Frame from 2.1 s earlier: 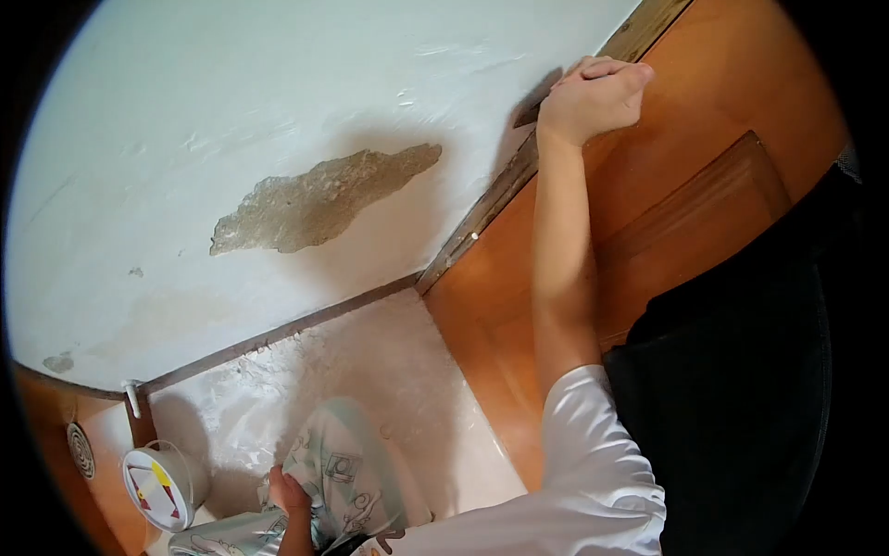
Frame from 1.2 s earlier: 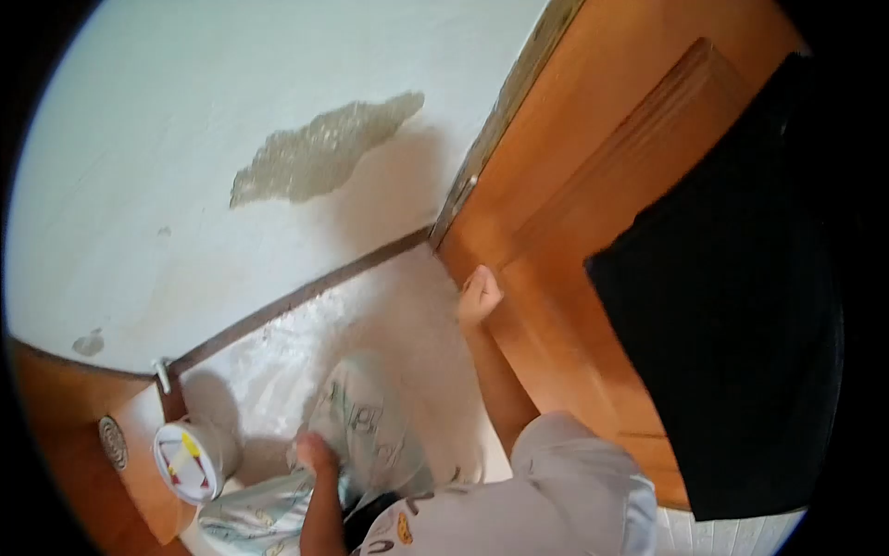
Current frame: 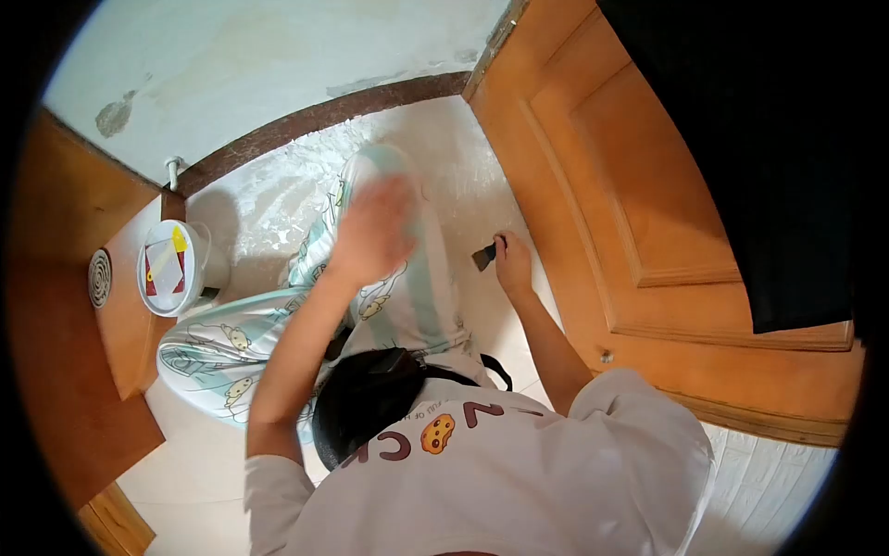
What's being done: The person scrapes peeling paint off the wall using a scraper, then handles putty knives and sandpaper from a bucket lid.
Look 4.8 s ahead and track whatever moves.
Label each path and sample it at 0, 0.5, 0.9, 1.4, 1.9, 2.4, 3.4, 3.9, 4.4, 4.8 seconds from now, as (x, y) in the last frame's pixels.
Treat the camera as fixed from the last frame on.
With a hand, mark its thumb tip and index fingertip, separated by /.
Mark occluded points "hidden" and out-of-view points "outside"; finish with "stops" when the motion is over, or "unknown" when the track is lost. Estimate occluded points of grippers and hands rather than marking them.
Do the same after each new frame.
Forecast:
blue-handled metal scraper: (490, 252) (489, 251) (497, 234) outside outside outside outside outside outside (508, 31)
left hand: (412, 227)/(408, 185) (352, 212)/(336, 188) (321, 231)/(315, 228) stops
right hand: (498, 237)/(498, 235) (491, 251)/(495, 248) (506, 238)/(507, 231) outside outside outside outside outside (531, 5)/(539, 5) (525, 39)/(526, 39)

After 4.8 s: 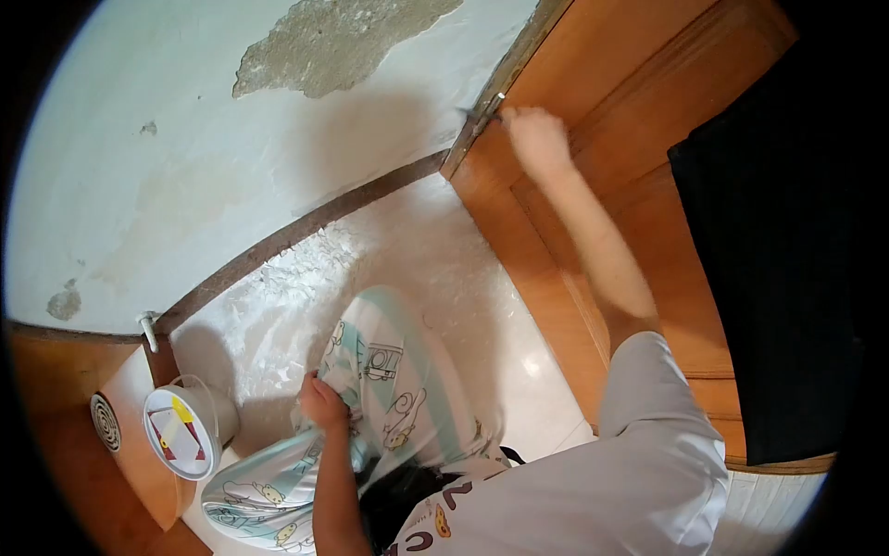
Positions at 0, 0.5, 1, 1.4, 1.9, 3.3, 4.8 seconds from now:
blue-handled metal scraper: (493, 115) (475, 91) (460, 96) (462, 93) (478, 110) (528, 366) (237, 340)
left hand: (317, 379)/(317, 372) (317, 377)/(315, 371) (315, 378)/(313, 371) (315, 378)/(313, 372) (318, 379)/(317, 373) (292, 439)/(304, 407) (216, 485)/(239, 483)
right hand: (516, 125)/(517, 123) (495, 92)/(491, 89) (474, 94)/(463, 95) (484, 89)/(482, 88) (496, 113)/(497, 108) (545, 373)/(549, 366) (227, 323)/(233, 310)

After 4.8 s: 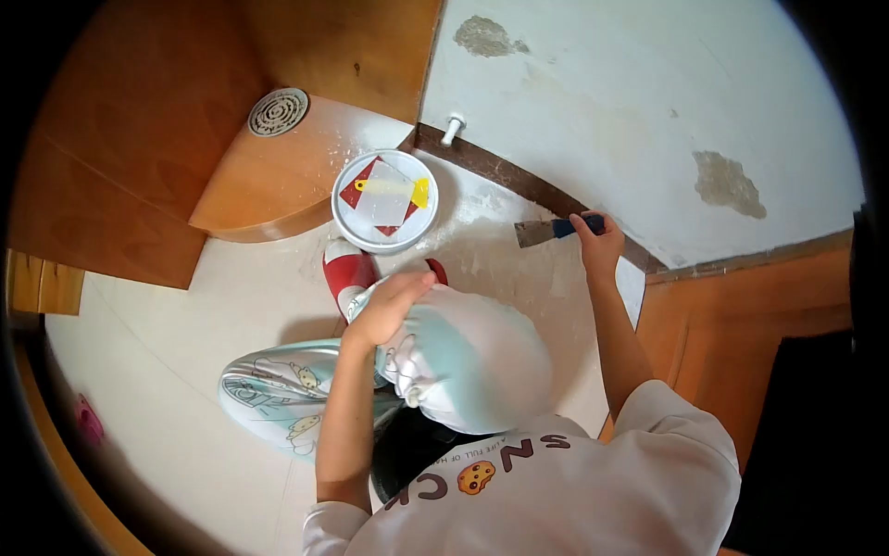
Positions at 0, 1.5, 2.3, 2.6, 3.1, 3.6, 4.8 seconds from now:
blue-handled metal scraper: (558, 228) (520, 232) (529, 228) (535, 226) (501, 196) (533, 199) (502, 217)
white plastic putty spreader: (386, 193) (407, 185) (402, 177) (406, 176) (408, 166) (509, 189) (480, 206)
left hand: (427, 275)/(429, 297) (416, 211)/(389, 188) (412, 203)/(409, 177) (414, 202)/(409, 167) (399, 202)/(399, 172) (382, 181)/(377, 159) (378, 171)/(379, 178)
right hand: (575, 215)/(583, 215) (530, 225)/(535, 225) (537, 223)/(542, 221) (543, 221)/(548, 220) (488, 189)/(490, 195) (519, 191)/(527, 203) (490, 210)/(499, 220)

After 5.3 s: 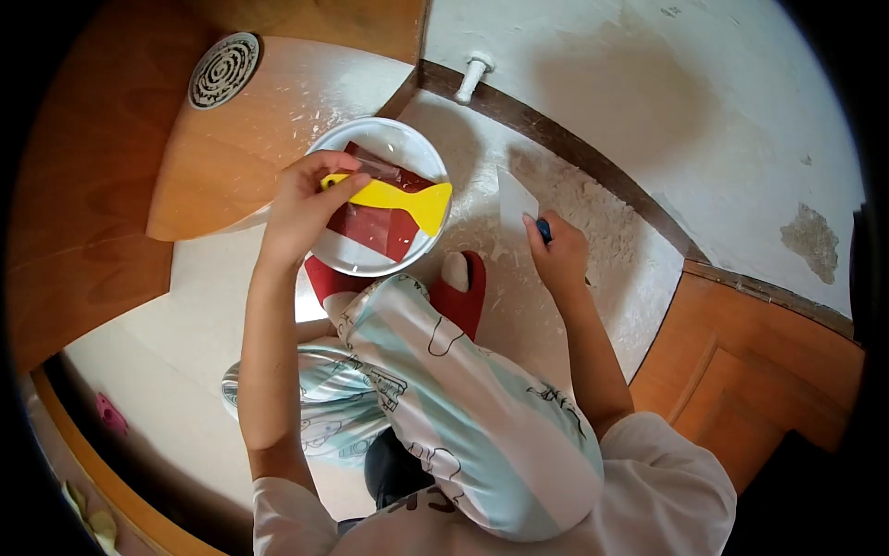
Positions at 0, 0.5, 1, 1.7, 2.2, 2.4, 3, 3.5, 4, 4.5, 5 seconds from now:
blue-handled metal scraper: (543, 231) (528, 237) (532, 234) (522, 239) (537, 242) (534, 239) (581, 235) (570, 238) (580, 238) (584, 233) (479, 153)
white plastic putty spreader: (517, 204) (500, 210) (496, 202) (478, 215) (501, 213) (498, 211) (553, 203) (541, 205) (540, 204) (517, 211) (308, 181)
yellow plastic putty knife: (393, 197) (335, 272) (318, 339) (339, 317) stops
red sandpaper sheet: (378, 202) (378, 202) (378, 202) (378, 202) (397, 217) (400, 211) (393, 265) (446, 188) (260, 201) (193, 186) (191, 188)
left hand: (359, 171)/(360, 166) (283, 276)/(281, 276) (278, 338)/(289, 334) (290, 229)/(277, 216) (367, 222)/(360, 212) (368, 228)/(364, 219) (375, 253)/(384, 223) (403, 226)/(406, 200) (249, 229)/(251, 213) (181, 227)/(161, 225) (309, 246)/(303, 237)
right hand: (528, 219)/(541, 230) (513, 228)/(525, 235) (515, 223)/(529, 231) (504, 225)/(517, 232) (521, 229)/(534, 237) (518, 226)/(530, 236) (565, 219)/(576, 231) (555, 221)/(566, 233) (562, 220)/(573, 233) (557, 209)/(567, 221) (425, 132)/(440, 123)

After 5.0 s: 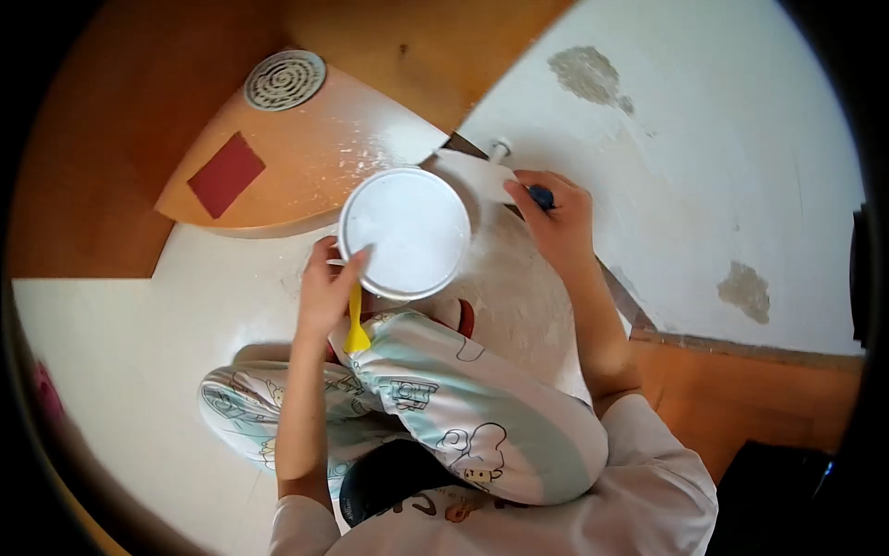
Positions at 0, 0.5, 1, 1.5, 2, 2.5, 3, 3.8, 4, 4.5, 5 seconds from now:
blue-handled metal scraper: (542, 197) (374, 73) (422, 111) (480, 112) (464, 137) (397, 123) (475, 124) (433, 158) (576, 227) (709, 264) (743, 257)
white plastic putty spreader: (479, 175) (323, 90) (362, 126) (416, 130) (404, 152) (341, 143) (408, 145) (340, 125) stops
yellow plastic putty knife: (356, 321) (356, 321) (356, 321) (356, 321) (356, 321) (356, 321) (356, 321) (374, 322) (372, 326) (390, 343) (414, 351)
left hand: (359, 253)/(345, 247) (360, 253)/(351, 259) (357, 269)/(353, 276) (361, 282)/(354, 284) (361, 281)/(353, 286) (361, 279)/(353, 285) (361, 278)/(353, 285) (373, 324)/(361, 314) (374, 346)/(364, 329) (392, 350)/(384, 336) (503, 333)/(510, 301)
right hand: (512, 178)/(519, 176) (339, 80)/(341, 77) (385, 128)/(388, 130) (443, 121)/(442, 122) (427, 156)/(430, 158) (361, 147)/(366, 147) (439, 136)/(442, 139) (422, 159)/(434, 136) (562, 218)/(579, 214) (718, 274)/(724, 270) (748, 266)/(752, 266)

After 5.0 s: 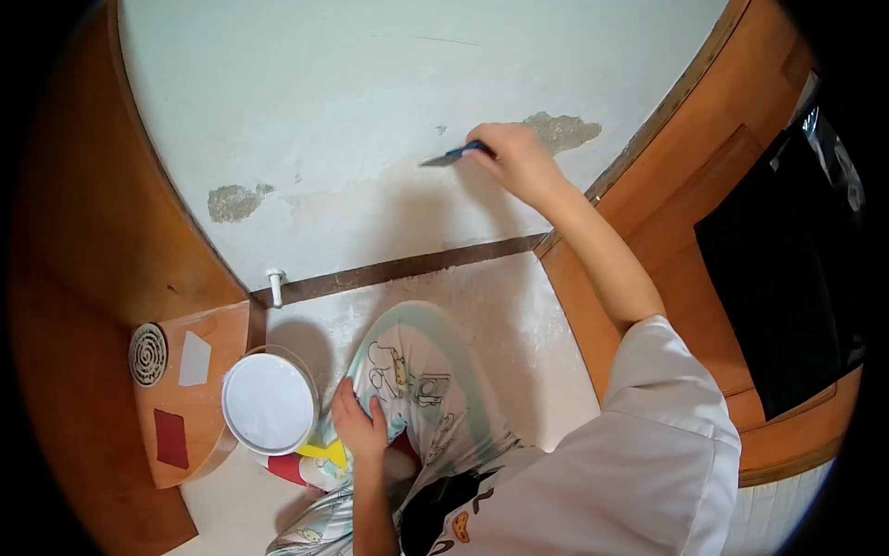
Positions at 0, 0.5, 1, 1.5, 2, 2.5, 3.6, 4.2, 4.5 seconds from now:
blue-handled metal scraper: (456, 154) (450, 179) (458, 131) (472, 139) (450, 191) (474, 165) (489, 188) (453, 244) hidden
left hand: (367, 401)/(348, 379) (369, 404)/(348, 385) (367, 410)/(345, 393) (363, 422)/(341, 405) (357, 432)/(334, 415) (357, 432)/(334, 415) (352, 439)/(329, 425) (388, 428)/(346, 412) (390, 423)/(346, 407)
right hand: (471, 153)/(476, 146) (458, 176)/(460, 168) (467, 123)/(473, 112) (486, 135)/(491, 126) (464, 200)/(468, 198) (491, 163)/(499, 162) (498, 192)/(509, 188) (462, 247)/(464, 247) (446, 258)/(450, 258)

